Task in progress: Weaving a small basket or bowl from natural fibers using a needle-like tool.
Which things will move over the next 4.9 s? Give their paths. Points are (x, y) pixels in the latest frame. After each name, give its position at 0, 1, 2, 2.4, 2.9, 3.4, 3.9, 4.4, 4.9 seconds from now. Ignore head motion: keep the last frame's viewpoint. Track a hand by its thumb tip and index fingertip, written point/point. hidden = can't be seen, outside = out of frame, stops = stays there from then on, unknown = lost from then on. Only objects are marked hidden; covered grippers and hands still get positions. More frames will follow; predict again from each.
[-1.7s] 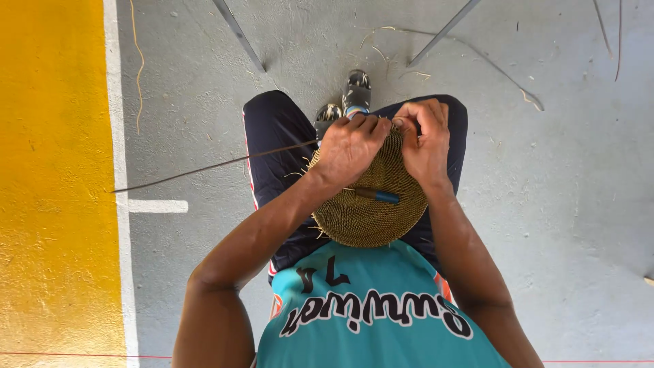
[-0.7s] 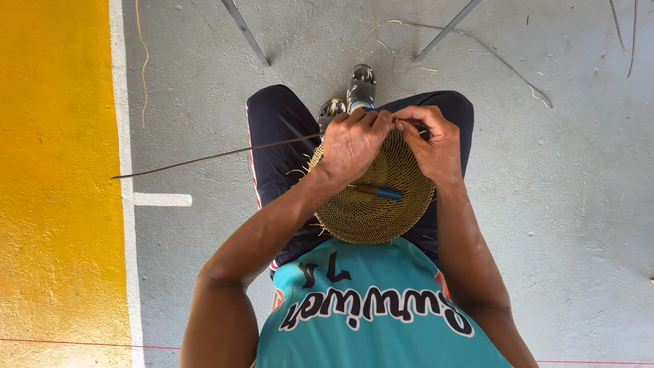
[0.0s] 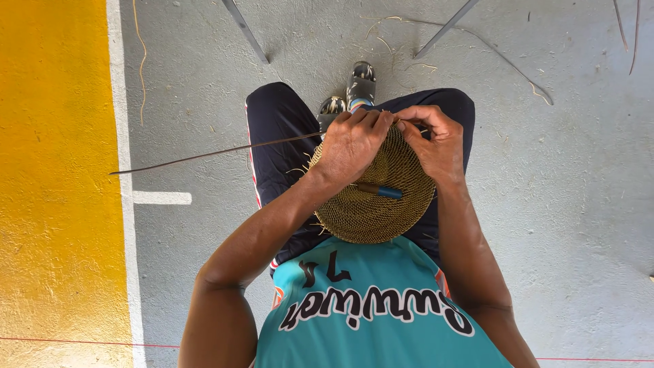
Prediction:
blue-handled awl: (379, 190) (379, 190) (379, 190) (379, 190) (358, 188) (370, 173) (367, 167) (364, 159) (363, 157)
left hand: (381, 129)/(384, 114) (390, 128)/(386, 118) (369, 130)/(376, 109) (372, 125)/(369, 116) (366, 117)/(370, 112) (367, 118)/(374, 111) (366, 127)/(374, 113) (369, 132)/(372, 115) (369, 126)/(368, 114)
right hand: (398, 125)/(402, 114) (400, 126)/(408, 110) (397, 125)/(402, 123) (383, 124)/(391, 118) (360, 195)/(360, 177) (369, 156)/(366, 152) (373, 149)/(364, 142) (376, 140)/(363, 135) (370, 142)/(365, 131)

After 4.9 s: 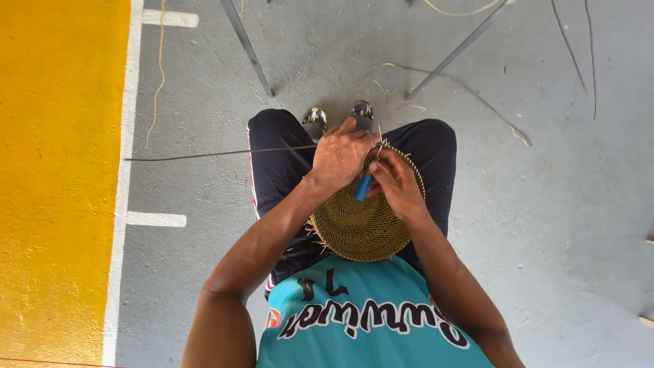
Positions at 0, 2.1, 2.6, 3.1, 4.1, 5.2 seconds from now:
blue-handled awl: (367, 178) (375, 198) stops
long pale fiber strip: hidden hidden hidden hidden (413, 136) (259, 116)
left hand: (371, 150)/(371, 140) (359, 146)/(367, 136) (360, 145)/(366, 137) (363, 143)/(365, 134) (375, 126)/(373, 130) (369, 122)/(365, 113)

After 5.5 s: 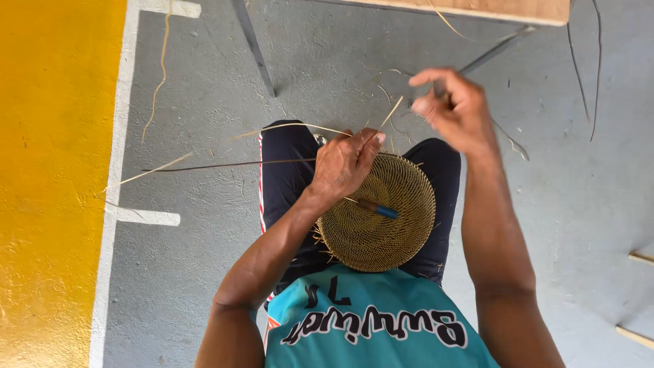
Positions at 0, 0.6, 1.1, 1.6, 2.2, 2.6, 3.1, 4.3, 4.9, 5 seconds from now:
round woven basket: (376, 213) (384, 208) (387, 209) (389, 209) (391, 210) (391, 211) (398, 210) stops
knife with wrapped handle: (434, 97) (419, 111) (404, 125) (410, 131) (402, 128) (442, 120) (391, 143) (410, 131) (438, 123) (430, 126)
long pale fiber strip: (281, 127) (297, 117) (296, 121) (301, 129) (299, 123) (302, 122) (295, 156) (290, 152) (291, 150) (290, 145)
left hand: (380, 139)/(377, 139) (377, 138)/(375, 133) (375, 136)/(376, 135) (374, 133)/(378, 138) (378, 140)/(379, 140) (373, 139)/(374, 140) (376, 143)/(378, 157) (379, 146)/(381, 159) (376, 143)/(379, 155) (377, 141)/(381, 153)
right hand: (415, 102)/(414, 85) (396, 117)/(399, 108) (402, 128)/(394, 122) (405, 133)/(393, 132) (396, 133)/(396, 121) (438, 125)/(434, 112) (390, 143)/(388, 132) (403, 133)/(405, 123) (433, 123)/(433, 102) (399, 150)/(390, 125)

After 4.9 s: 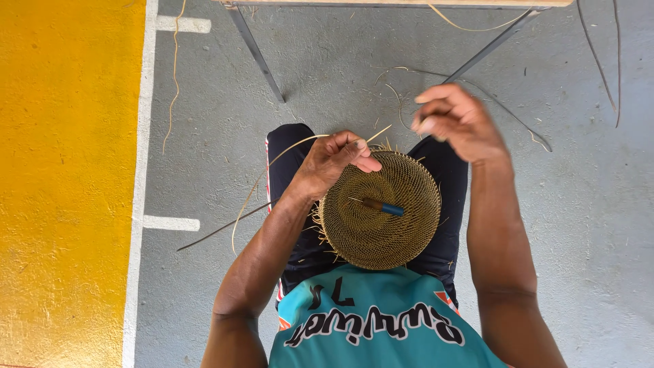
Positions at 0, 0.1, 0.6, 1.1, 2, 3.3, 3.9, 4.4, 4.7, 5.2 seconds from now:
round woven basket: (380, 211) (380, 211) (380, 211) (380, 211) (380, 211) (389, 207) (388, 223) (388, 219) stops
knife with wrapped handle: (424, 120) (416, 123) (373, 140) (491, 73) outside hidden hidden hidden hidden hidden
long pale fiber strip: (280, 155) (279, 150) (288, 164) (290, 160) (294, 130) (411, 86) (390, 90) (388, 90) (388, 116) (468, 230)
left hand: (362, 143)/(368, 156) (364, 141)/(370, 154) (365, 141)/(370, 149) (363, 140)/(366, 147) (362, 132)/(364, 132) (369, 146)/(382, 132) (371, 150)/(384, 133) (372, 149)/(385, 134) (372, 142)/(379, 133) (366, 137)/(366, 131)
right hand: (421, 120)/(419, 99) (387, 149)/(378, 125) (378, 136)/(371, 135) (500, 30)/(511, 17) (400, 131)/(394, 127) (402, 118)/(404, 115) (392, 135)/(392, 134) (388, 134)/(388, 137) (385, 153)/(388, 145) (518, 275)/(513, 269)

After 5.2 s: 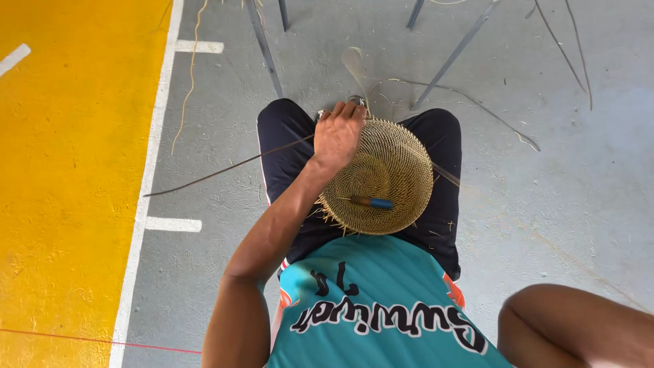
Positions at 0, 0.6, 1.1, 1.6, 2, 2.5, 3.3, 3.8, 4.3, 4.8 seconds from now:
long pale fiber strip: (455, 182) (443, 234) (426, 123) (457, 149) (423, 206) (447, 183) (460, 161) (449, 126) (461, 160) (444, 169)
left hand: (358, 122)/(358, 117) (367, 128)/(371, 117) stops
right hand: (506, 218)/(501, 212) (391, 136)/(387, 119) (454, 119)/(463, 116) (556, 114)/(551, 114) (486, 105)/(489, 92) (390, 96)/(390, 93) (376, 111)/(377, 112) stops

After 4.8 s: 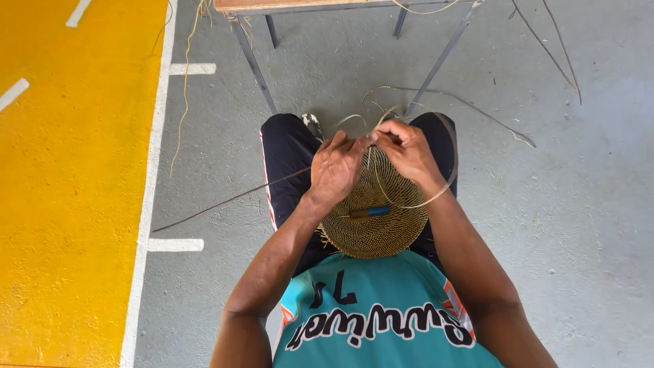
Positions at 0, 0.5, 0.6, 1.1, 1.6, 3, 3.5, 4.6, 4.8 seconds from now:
long pale fiber strip: (448, 185) (418, 180) (440, 139) (428, 185) (460, 116) (365, 52) (359, 69) (457, 237) (447, 244)
right hand: (373, 131)/(374, 133) (382, 137)/(381, 130) (385, 153)/(379, 143) (389, 252)/(380, 247) (448, 178)/(430, 167) (378, 118)/(381, 112) (369, 158)/(366, 153) (388, 125)/(389, 119) (388, 125)/(389, 121)

